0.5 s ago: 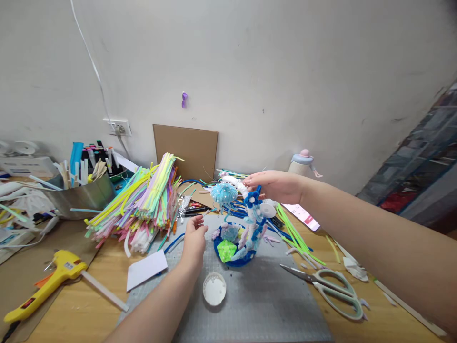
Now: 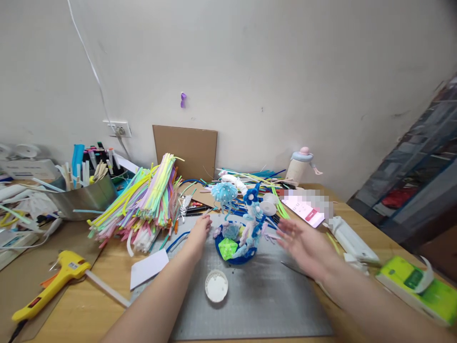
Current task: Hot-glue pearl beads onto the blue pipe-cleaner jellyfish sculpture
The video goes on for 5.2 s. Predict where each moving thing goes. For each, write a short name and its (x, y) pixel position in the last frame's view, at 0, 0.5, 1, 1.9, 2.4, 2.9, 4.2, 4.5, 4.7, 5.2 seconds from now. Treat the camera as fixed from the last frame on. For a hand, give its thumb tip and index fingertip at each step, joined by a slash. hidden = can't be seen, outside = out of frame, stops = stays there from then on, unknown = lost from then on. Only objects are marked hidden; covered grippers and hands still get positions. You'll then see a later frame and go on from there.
blue pipe-cleaner jellyfish sculpture: (239, 224) (236, 222) (231, 217) (236, 219) (240, 221) (241, 222) (241, 221) (242, 220) (245, 221) (246, 220)
left hand: (211, 217)/(211, 216) (216, 214)/(219, 216) (215, 238)/(214, 232) (208, 219)/(219, 224) (212, 230)/(219, 234) (231, 193)/(228, 182) (242, 179)/(245, 181) (246, 178)/(245, 182) stops
right hand: (284, 221)/(284, 220) (270, 238)/(262, 237) (260, 211)/(253, 212) (267, 228)/(258, 225) (262, 219)/(255, 222) (260, 186)/(250, 199) (246, 190)/(245, 195) (248, 185)/(248, 191) (248, 182)/(249, 187) unknown

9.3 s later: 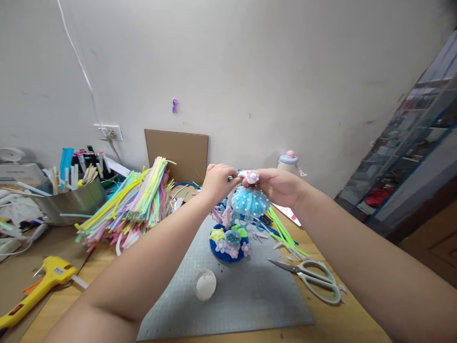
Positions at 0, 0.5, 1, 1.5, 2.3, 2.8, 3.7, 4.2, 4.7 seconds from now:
left hand: (241, 177)/(239, 180) (242, 178)/(238, 179) (242, 180)/(236, 180) (242, 178)/(243, 172) (239, 177)/(242, 177) (237, 177)/(242, 177) (217, 188)/(213, 179) (211, 230)/(211, 230) (211, 213)/(215, 215)
right hand: (249, 177)/(247, 181) (245, 178)/(245, 180) (235, 180)/(237, 180) (233, 180)/(235, 177) (232, 182)/(235, 181) (231, 183)/(236, 182) (263, 196)/(259, 196) (251, 220)/(245, 219) (252, 232)/(250, 227)

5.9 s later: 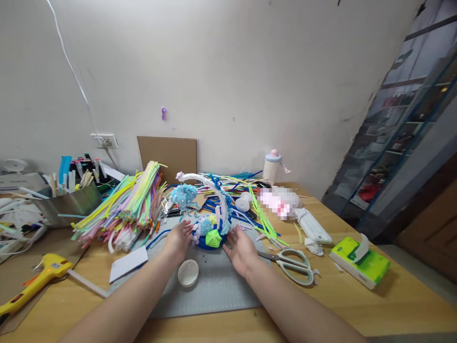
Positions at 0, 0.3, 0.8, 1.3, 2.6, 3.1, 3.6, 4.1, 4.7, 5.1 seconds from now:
blue pipe-cleaner jellyfish sculpture: (208, 212) (207, 215) (210, 211) (210, 211) (210, 205) (213, 205) (215, 203) (212, 203) stops
left hand: (186, 222)/(191, 222) (189, 209)/(194, 212) (185, 200)/(188, 200) (194, 202)/(194, 190) (218, 221)/(217, 221) (217, 223)/(216, 225) (215, 223)/(218, 223) (213, 226)/(217, 220) (217, 207)/(212, 202) (216, 209)/(216, 208)
right hand: (237, 225)/(230, 226) (233, 232)/(225, 236) (232, 241)/(230, 241) (220, 207)/(220, 200) (209, 204)/(205, 203) (211, 208)/(210, 207) (211, 213)/(210, 209) (215, 215)/(208, 206) (222, 180)/(220, 178) (205, 181)/(205, 185)

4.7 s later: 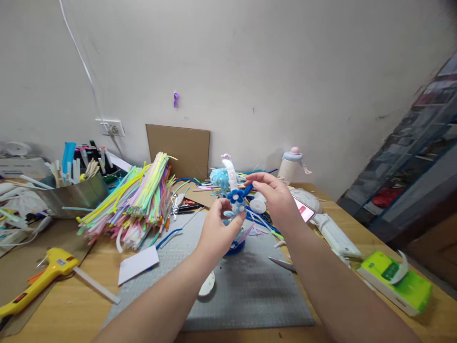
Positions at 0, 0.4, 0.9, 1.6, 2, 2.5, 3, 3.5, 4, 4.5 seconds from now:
left hand: (244, 213)/(235, 206) (242, 215)/(241, 213) (238, 214)/(238, 218) (238, 218)/(241, 218) (212, 169)/(218, 161) (226, 163)/(230, 162) (227, 160)/(227, 152) (227, 161)/(225, 160) (227, 162)/(226, 165) (229, 165)/(226, 168)
right hand: (253, 182)/(248, 179) (232, 181)/(230, 186) (230, 182)/(231, 186) (232, 183)/(234, 187) (231, 182)/(231, 185) (232, 164)/(228, 174) (231, 165)/(227, 172) (230, 164)/(227, 172) (229, 165)/(229, 172) (228, 167)/(232, 174)

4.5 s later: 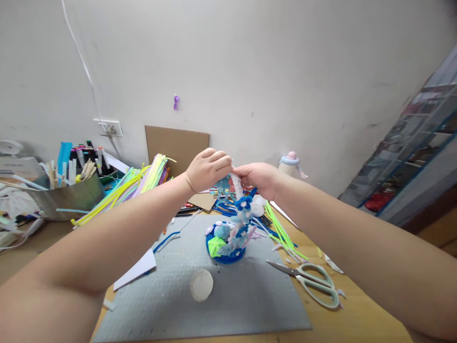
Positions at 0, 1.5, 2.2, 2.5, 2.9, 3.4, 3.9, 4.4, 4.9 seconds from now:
blue pipe-cleaner jellyfish sculpture: (231, 214) (239, 206) (240, 206) (241, 206) (242, 205) (244, 204) (243, 206) (243, 205) (237, 205)
left hand: (229, 168)/(226, 172) (245, 215)/(244, 202) (246, 209)/(246, 211) (246, 211)/(248, 211) (247, 212)/(248, 213) (247, 216)/(249, 217) (245, 218)/(249, 219) (246, 218)/(249, 219) (245, 220)/(243, 208)
right hand: (228, 170)/(232, 177) (237, 186)/(241, 190) (236, 185)/(239, 191) (238, 173)/(242, 191) (235, 178)/(246, 190) (239, 174)/(248, 194) (237, 176)/(247, 191) (235, 176)/(245, 192) (255, 170)/(253, 183)

